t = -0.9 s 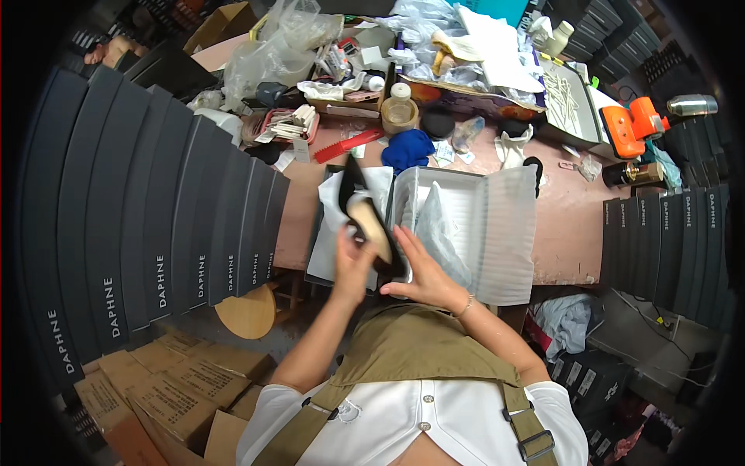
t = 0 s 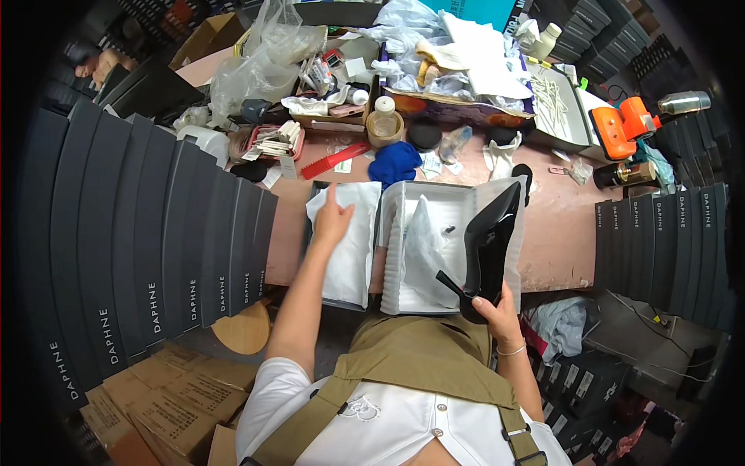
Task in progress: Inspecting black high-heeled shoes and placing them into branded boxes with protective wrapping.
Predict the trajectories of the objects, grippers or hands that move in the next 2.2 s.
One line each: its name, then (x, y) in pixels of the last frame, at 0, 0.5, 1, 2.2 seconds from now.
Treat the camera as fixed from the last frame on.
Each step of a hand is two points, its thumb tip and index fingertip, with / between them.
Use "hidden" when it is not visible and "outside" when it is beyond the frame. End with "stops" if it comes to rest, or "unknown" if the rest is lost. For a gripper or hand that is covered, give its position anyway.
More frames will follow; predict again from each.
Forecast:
black high-heeled shoe: (489, 250) (453, 259) (400, 296) (420, 306)
white protective shoe bag: (349, 241) (365, 182) (360, 244) (394, 234)
left hand: (351, 207)/(343, 193) (339, 198)/(337, 192) (339, 271)/(332, 252) (375, 295)/(396, 277)
right hand: (473, 298)/(475, 272) (486, 324)/(451, 290) (418, 276)/(394, 284) (419, 274)/(404, 256)

